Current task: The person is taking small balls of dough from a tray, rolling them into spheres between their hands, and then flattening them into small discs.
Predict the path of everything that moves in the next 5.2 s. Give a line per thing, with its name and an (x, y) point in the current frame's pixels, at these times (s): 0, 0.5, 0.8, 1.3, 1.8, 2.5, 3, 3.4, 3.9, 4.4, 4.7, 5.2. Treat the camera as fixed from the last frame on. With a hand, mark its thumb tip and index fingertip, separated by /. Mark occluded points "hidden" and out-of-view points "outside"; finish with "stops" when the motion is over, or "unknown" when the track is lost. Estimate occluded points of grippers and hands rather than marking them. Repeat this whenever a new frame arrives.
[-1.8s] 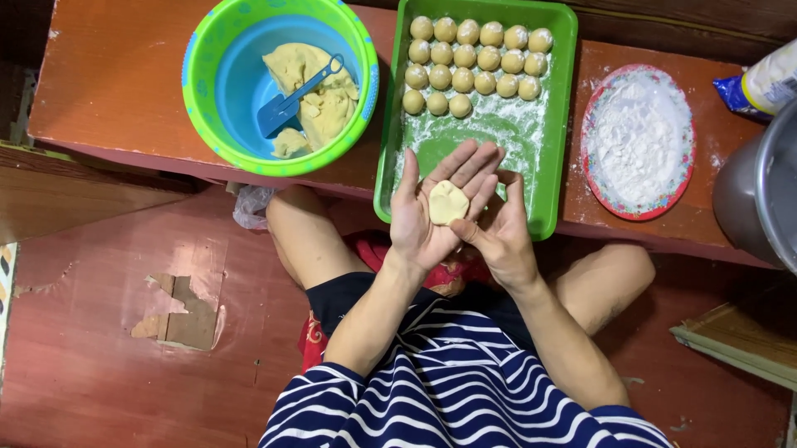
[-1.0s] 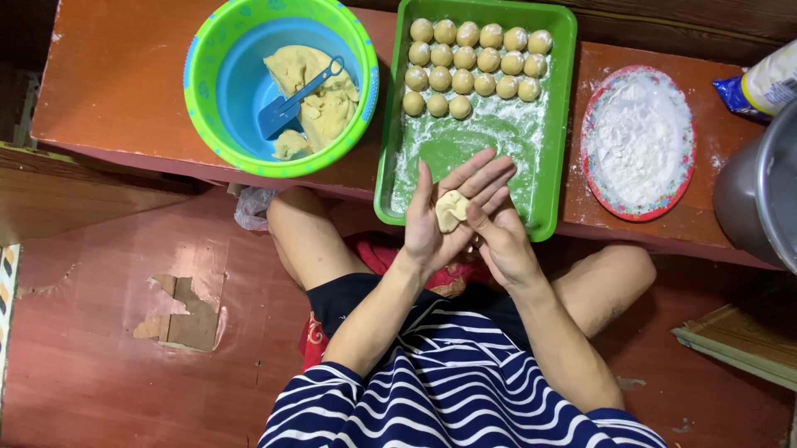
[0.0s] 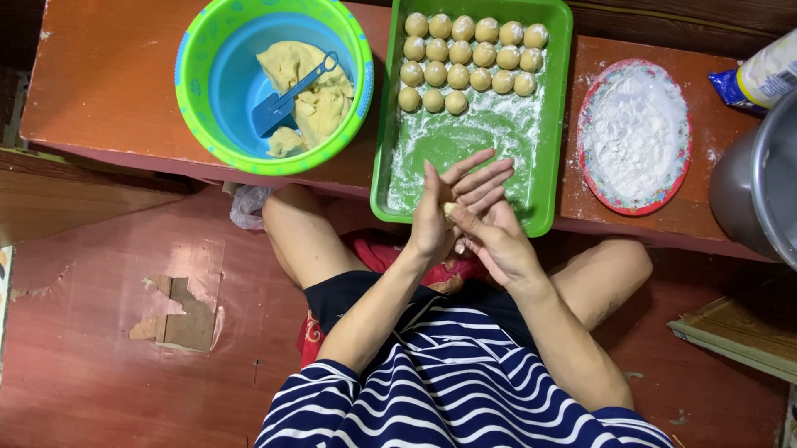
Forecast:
small pale yellow dough piece: (451, 210) (447, 205) (454, 200) (438, 191) (457, 190) (455, 193) (451, 198) (453, 193) (456, 198) (465, 201) (459, 200) hidden
left hand: (421, 160)/(492, 148) (404, 161)/(487, 145) (416, 157)/(488, 149) (391, 141)/(449, 118) (416, 150)/(481, 135) (431, 154)/(490, 152) (426, 153)/(493, 152) (393, 160)/(485, 140) (407, 164)/(492, 156) (430, 159)/(495, 147) (434, 146)/(493, 137) (458, 161)/(476, 133)
right hand: (450, 202)/(454, 187) (452, 189)/(452, 182) (445, 191)/(462, 173) (427, 212)/(448, 158) (444, 189)/(454, 176) (441, 198)/(445, 178) (447, 218)/(463, 175) (447, 191)/(458, 159) (444, 207)/(450, 185) (461, 198)/(464, 174) (491, 179)/(475, 163) (481, 185)/(500, 147)

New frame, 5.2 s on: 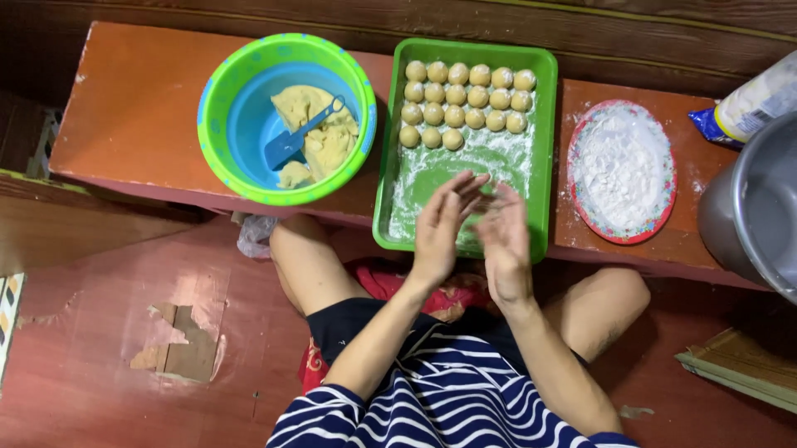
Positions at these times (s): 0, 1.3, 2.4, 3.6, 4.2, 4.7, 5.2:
left hand: (453, 196)/(470, 171) (365, 271)/(417, 192) (380, 190)/(444, 147) (386, 179)/(460, 151) (378, 182)/(454, 157) (380, 191)/(457, 157) (380, 193)/(464, 167)
right hand: (475, 218)/(492, 184) (426, 283)/(436, 180) (379, 298)/(381, 196) (397, 271)/(417, 182) (400, 266)/(431, 174) (402, 274)/(420, 178) (376, 261)/(416, 187)

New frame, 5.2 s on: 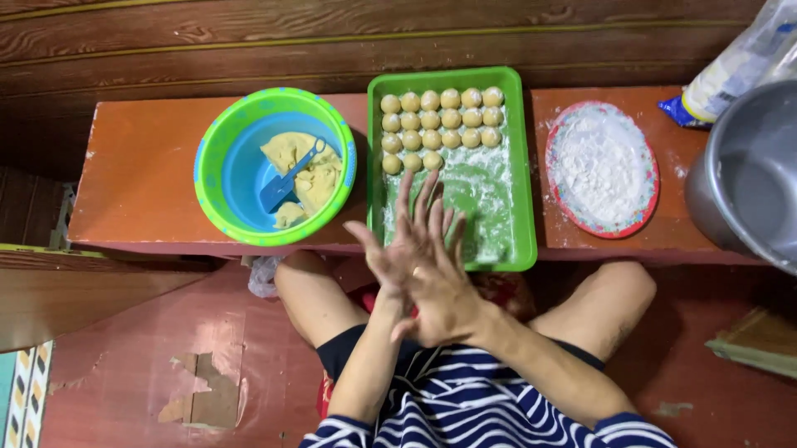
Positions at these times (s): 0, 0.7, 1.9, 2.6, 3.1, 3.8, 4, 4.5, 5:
small pale yellow dough piece: hidden hidden hidden hidden (415, 240) (424, 239) (444, 223) stops
left hand: (363, 217)/(441, 181) (369, 318)/(360, 227) (376, 319)/(356, 241) (372, 216)/(450, 184) (355, 198)/(408, 157) (346, 211)/(403, 151) (387, 189)/(426, 166) (452, 226)/(447, 207) (435, 223)/(445, 214)
right hand: (367, 281)/(395, 206) (396, 263)/(401, 178) (386, 286)/(385, 207) (394, 271)/(397, 174) (445, 231)/(440, 202) (413, 256)/(427, 222) (438, 239)/(454, 204) (440, 230)/(447, 204) (439, 240)/(449, 205)

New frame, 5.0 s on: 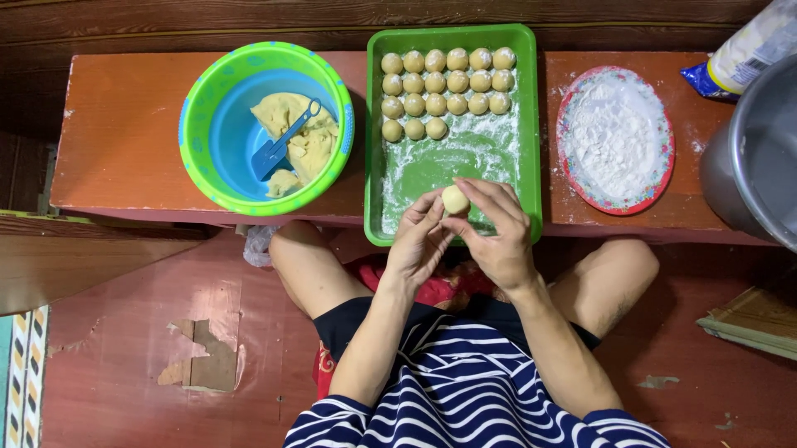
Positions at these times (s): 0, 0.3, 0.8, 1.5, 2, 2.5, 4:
small pale yellow dough piece: (455, 199) (478, 163) (471, 121) (459, 128) stops
left hand: (439, 201)/(450, 191) (421, 193)/(413, 171) (431, 200)/(420, 179) stops
right hand: (444, 219)/(456, 182) (468, 186)/(476, 152) (460, 136)/(467, 109) (452, 141)/(455, 115) (452, 139)/(460, 109) stops

